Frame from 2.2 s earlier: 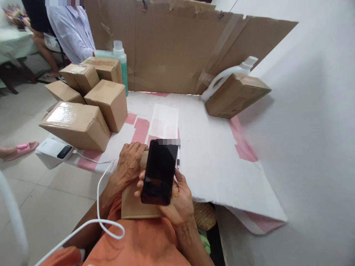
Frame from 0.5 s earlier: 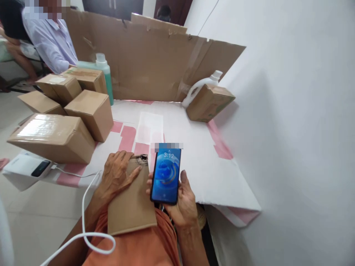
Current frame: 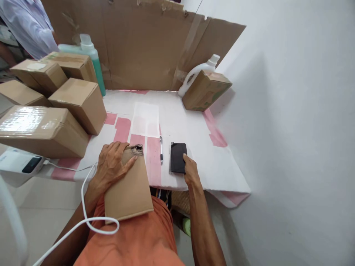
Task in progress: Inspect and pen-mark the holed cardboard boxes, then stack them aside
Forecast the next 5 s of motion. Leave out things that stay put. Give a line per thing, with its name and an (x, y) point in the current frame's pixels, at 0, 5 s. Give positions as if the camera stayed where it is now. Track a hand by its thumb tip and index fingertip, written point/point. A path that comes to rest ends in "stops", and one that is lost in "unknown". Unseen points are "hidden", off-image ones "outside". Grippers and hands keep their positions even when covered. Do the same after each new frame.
small plain cardboard box: (129, 186) (106, 85)
green-printed cardboard box: (206, 91) (153, 131)
left hand: (134, 155)/(130, 147) (129, 139)/(126, 128)
right hand: (183, 150)/(179, 157) (168, 127)/(163, 128)

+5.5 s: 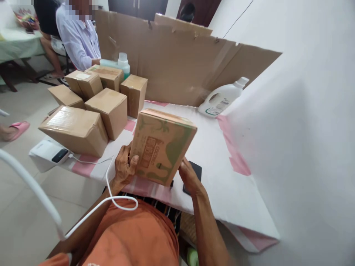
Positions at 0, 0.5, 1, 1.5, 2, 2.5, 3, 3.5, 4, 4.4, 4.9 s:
clear pen with black grip: (172, 184) (172, 184) (172, 184) (172, 184) (172, 184) (172, 184) (172, 184) (172, 184) (254, 203) (231, 239) (211, 234)
green-printed cardboard box: (161, 146) (155, 141) (166, 146) (169, 162) (166, 241) (144, 240) (153, 249) (165, 241) (166, 237) (158, 243) (153, 240)
left hand: (138, 154)/(138, 145) (132, 154)/(137, 142) (151, 172)/(140, 137) (135, 139)/(149, 132) (161, 185)/(172, 182) (129, 194)/(145, 179) (144, 196)/(149, 187) (152, 221)/(159, 185) (157, 207)/(161, 177) (160, 218)/(163, 182) (158, 224)/(162, 181)
right hand: (178, 159)/(170, 148) (185, 150)/(165, 149) (204, 149)/(181, 143) (196, 182)/(191, 177) (211, 221)/(211, 191) (135, 193)/(136, 187) (145, 197)/(142, 190) (172, 178)/(179, 188) (234, 182)/(233, 187) (179, 215)/(179, 215) (170, 213)/(170, 212)

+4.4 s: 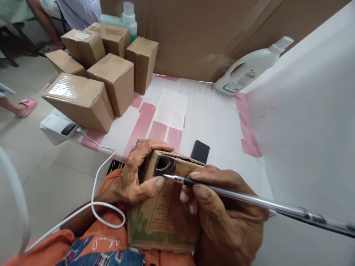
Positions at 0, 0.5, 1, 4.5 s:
black smartphone: (200, 153) (200, 153) (200, 153) (244, 188)
clear pen with black grip: (261, 202) (239, 200) hidden (196, 136)
green-printed cardboard box: (165, 204) (160, 201) (164, 198) (156, 191)
left hand: (168, 184)/(172, 152) (166, 189)/(172, 150) (160, 183)/(167, 147) (143, 159)/(150, 135)
right hand: (189, 181)/(190, 181) (179, 180)/(179, 178) unknown

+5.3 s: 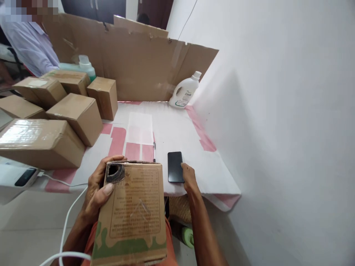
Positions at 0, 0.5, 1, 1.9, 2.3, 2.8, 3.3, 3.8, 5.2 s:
green-printed cardboard box: (132, 211) (129, 177) (138, 148) (143, 132) (149, 108) (149, 106) (187, 112) (190, 110) hidden
left hand: (113, 181)/(120, 158) (104, 147)/(116, 144) (109, 139)/(119, 143) (114, 131)/(123, 129) (134, 106)/(132, 105) (143, 120)/(131, 117) (175, 118)/(169, 115) (164, 122)/(162, 120) (138, 124)/(136, 122)
right hand: (182, 161)/(181, 167) (159, 205)/(160, 170) (149, 157)/(143, 162) (142, 146)/(144, 144) (155, 111)/(157, 111) unknown

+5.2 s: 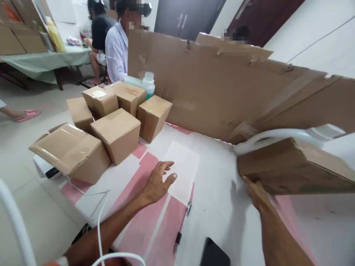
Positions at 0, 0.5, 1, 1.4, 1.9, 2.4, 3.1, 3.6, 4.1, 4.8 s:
plain taped cardboard box: (118, 134) (118, 134) (155, 155) (146, 178) (152, 196) (149, 244) outside outside outside outside
left hand: (175, 173)/(174, 163) (127, 177)/(113, 163) (145, 203)/(137, 178) (139, 237)/(145, 205) (127, 227)/(127, 196) (130, 256)/(141, 195) outside/(129, 254) outside/(119, 253) (89, 259)/(101, 235) outside/(122, 218)

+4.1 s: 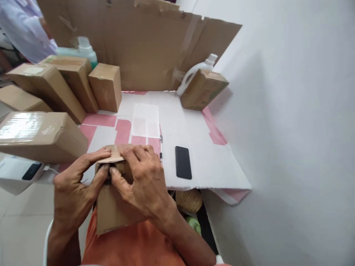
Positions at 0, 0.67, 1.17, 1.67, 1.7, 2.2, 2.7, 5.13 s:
black smartphone: (183, 163) (183, 163) (183, 163) (183, 163) (183, 163) (183, 163) (183, 163) (128, 195)
clear pen with black grip: (161, 148) (161, 148) (175, 143) (178, 165) (177, 164) (186, 159) (193, 124) (152, 157)
plain taped cardboard box: (119, 194) (132, 179) (136, 180) (140, 181) (139, 180) (138, 181) (133, 178) (149, 160)
left hand: (109, 163)/(109, 154) (122, 168)/(118, 142) unknown
right hand: (110, 167)/(117, 157) (162, 142)/(162, 140) (170, 145)/(171, 150) (146, 162)/(144, 163) (147, 162)/(145, 162) (156, 155)/(154, 161) (172, 132)/(176, 135) (141, 173)/(120, 185)

